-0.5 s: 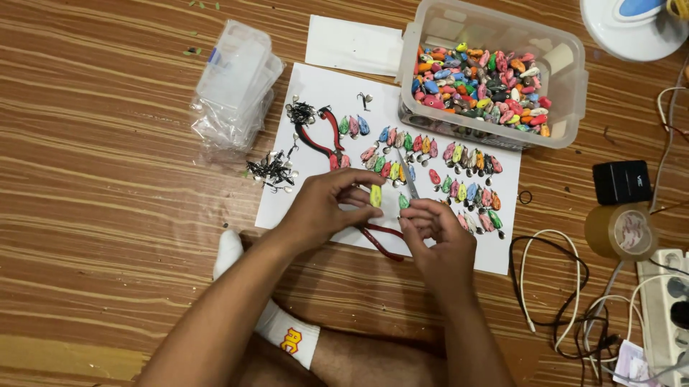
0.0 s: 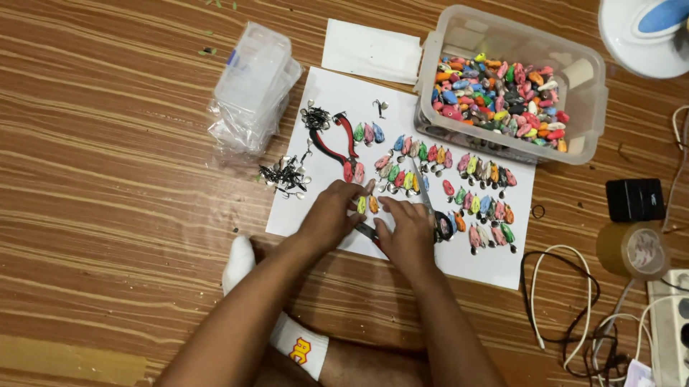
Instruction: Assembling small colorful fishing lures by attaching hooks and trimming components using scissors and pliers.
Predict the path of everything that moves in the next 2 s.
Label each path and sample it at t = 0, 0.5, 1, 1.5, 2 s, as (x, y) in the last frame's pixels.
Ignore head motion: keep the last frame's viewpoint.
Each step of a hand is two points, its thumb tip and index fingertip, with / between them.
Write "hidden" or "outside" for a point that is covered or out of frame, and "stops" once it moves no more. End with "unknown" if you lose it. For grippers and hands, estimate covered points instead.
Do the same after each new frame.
yellow fishing lure: (362, 204) (365, 208) (374, 210) (376, 210) hidden
pink-red fishing lure: (448, 187) (448, 187) (448, 187) (456, 190) (405, 187)
orange fishing lure: (374, 203) (375, 209) (382, 209) stops
left hand: (357, 220)/(363, 195) (358, 222)/(364, 200) (366, 221)/(370, 202) (364, 204)/(368, 191) (396, 196)/(398, 180)
right hand: (378, 222)/(379, 202) (376, 220)/(379, 202) (380, 222)/(383, 207) (454, 198)/(460, 190) (402, 200)/(405, 191)

